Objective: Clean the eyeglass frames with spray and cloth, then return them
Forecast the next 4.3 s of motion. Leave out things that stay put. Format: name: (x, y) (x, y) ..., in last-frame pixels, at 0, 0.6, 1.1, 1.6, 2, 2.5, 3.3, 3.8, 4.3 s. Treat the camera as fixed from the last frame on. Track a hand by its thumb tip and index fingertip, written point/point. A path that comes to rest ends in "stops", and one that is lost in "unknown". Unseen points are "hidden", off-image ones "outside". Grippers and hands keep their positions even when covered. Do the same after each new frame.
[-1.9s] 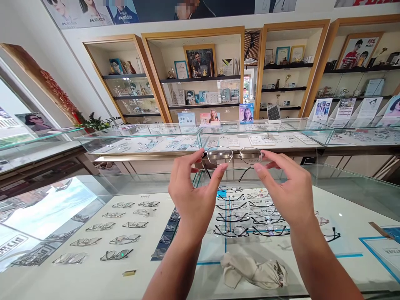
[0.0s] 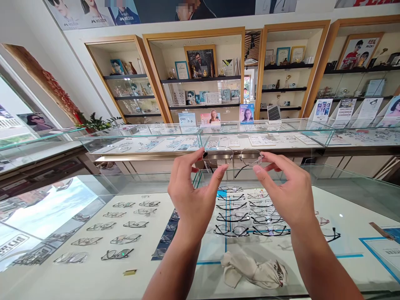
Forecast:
right hand: (256, 167)/(258, 154) (256, 167)/(259, 155) (256, 167)/(259, 155) (262, 165)/(265, 151) (262, 165)/(267, 148) stops

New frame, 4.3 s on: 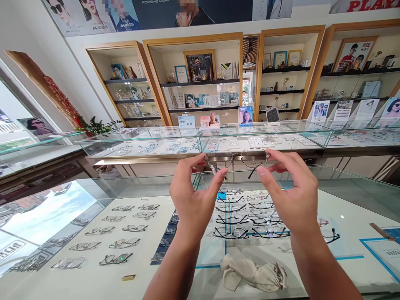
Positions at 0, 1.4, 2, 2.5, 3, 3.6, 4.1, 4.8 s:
thin metal eyeglasses with black temple tips and tag: (237, 160) (237, 156) (232, 158) (232, 160) (234, 161) (234, 164) (239, 162) (232, 188)
left hand: (224, 167)/(207, 156) (222, 165)/(203, 149) (224, 169)/(196, 156) (225, 170)/(196, 156) (227, 168)/(204, 152) (226, 171)/(202, 158) (225, 165)/(212, 154) (229, 185)/(229, 191)
right hand: (261, 168)/(265, 151) (261, 171)/(270, 147) (262, 166)/(262, 147) (271, 161)/(267, 152) (274, 161)/(269, 157) (269, 159)/(264, 157) (254, 166)/(254, 159) (234, 202)/(231, 202)

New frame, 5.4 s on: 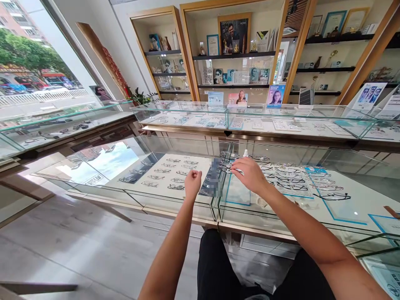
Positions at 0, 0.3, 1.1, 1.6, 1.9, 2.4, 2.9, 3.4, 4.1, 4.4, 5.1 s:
thin metal eyeglasses with black temple tips and tag: (230, 167) (222, 171) (222, 172) hidden hidden hidden hidden hidden hidden hidden hidden
round wire-rim eyeglasses with dark temple tips: (229, 156) (229, 156) (229, 156) (225, 159) (229, 157) (262, 154) (263, 151) (263, 154) stops
left hand: (202, 172)/(200, 175) (201, 175)/(199, 180) (198, 180)/(202, 180) (199, 181)/(199, 183) (198, 181)/(198, 182) (248, 161)/(249, 164) (254, 161)/(254, 164) (262, 158)/(259, 160) stops
right hand: (231, 170)/(229, 172) (228, 177)/(226, 180) (227, 167)/(229, 169) (228, 165)/(228, 169) (235, 158)/(234, 160) (272, 153)/(269, 154) (270, 155)/(264, 155) (269, 157)/(264, 157) stops

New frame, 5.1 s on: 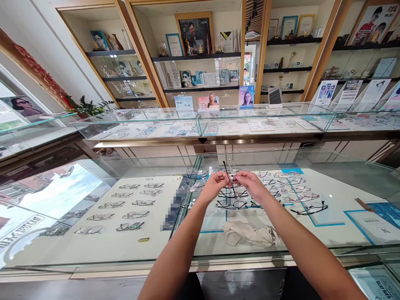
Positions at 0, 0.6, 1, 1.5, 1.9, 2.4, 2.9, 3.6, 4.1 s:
round wire-rim eyeglasses with dark temple tips: (231, 175) (235, 168) (237, 164) (229, 166) (234, 169) (245, 165) (251, 166) (237, 168) (239, 168)
small white spray bottle: (210, 171) hidden hidden hidden hidden (210, 172) (206, 165) (220, 177) (219, 177)
left hand: (231, 181)/(227, 181) (221, 169)/(220, 172) (220, 170)/(219, 171) (220, 170)/(223, 175) (220, 173)/(225, 175) (218, 173)/(211, 165) (211, 163)/(208, 159) (221, 171)/(222, 181) (225, 174)/(224, 182)
right hand: (235, 176)/(236, 179) (242, 174)/(241, 172) (245, 173)/(244, 176) (235, 185)/(233, 187) (230, 194)/(233, 198) (245, 172)/(247, 174) (253, 167)/(253, 169) (234, 178)/(236, 181) (239, 174)/(240, 176)

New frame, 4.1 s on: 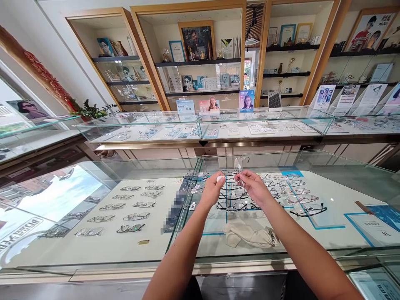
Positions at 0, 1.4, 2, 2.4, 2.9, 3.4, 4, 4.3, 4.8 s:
round wire-rim eyeglasses with dark temple tips: (239, 170) (247, 169) (251, 165) (252, 164) (254, 163) (254, 161) (246, 135) (246, 137) (242, 139)
beige cleaning cloth: (249, 235) (249, 235) (249, 235) (249, 235) (250, 228) (229, 193) (238, 175) (240, 171) (241, 173)
left hand: (225, 176)/(224, 184) (215, 180)/(214, 179) (224, 181)/(224, 192) (264, 220)/(246, 224) (256, 229)/(259, 228) (233, 172)/(232, 174) (243, 146)/(238, 147) (248, 152)/(243, 155) (251, 158)/(248, 158)
right hand: (239, 176)/(240, 178) (249, 169)/(248, 170) (253, 166)/(252, 167) (254, 165)/(253, 166) (256, 164)/(256, 165) (257, 161)/(256, 162) (244, 138)/(243, 141) (247, 138)/(246, 142) (244, 140)/(243, 145)

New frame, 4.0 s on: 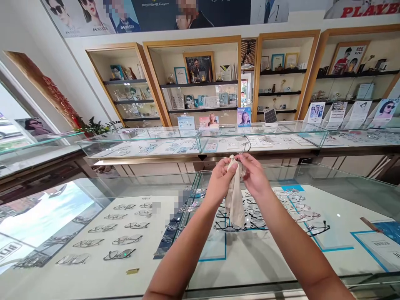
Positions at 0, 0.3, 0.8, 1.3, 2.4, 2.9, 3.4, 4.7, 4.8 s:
round wire-rim eyeglasses with dark temple tips: (242, 152) (242, 154) (238, 156) (236, 158) (237, 158) (236, 158) (237, 158) (226, 172) (227, 172)
beige cleaning cloth: (235, 192) (237, 188) (238, 190) (238, 192) (237, 192) (236, 191) (239, 188) (220, 187) (222, 184)
left hand: (239, 163)/(235, 164) (244, 169)/(240, 171) (247, 175)/(244, 175) (239, 168)/(238, 170) (242, 170)/(240, 170) (232, 164)/(235, 176) (233, 169)/(233, 183) (220, 159)/(218, 166) (222, 161)/(222, 164)
right hand: (240, 156)/(239, 158) (242, 156)/(242, 159) (240, 158)/(240, 162) (235, 161)/(238, 168) (237, 160)/(239, 166) (237, 162)/(237, 168) (238, 159)/(239, 163) (226, 174)/(228, 182) (227, 172)/(231, 180)

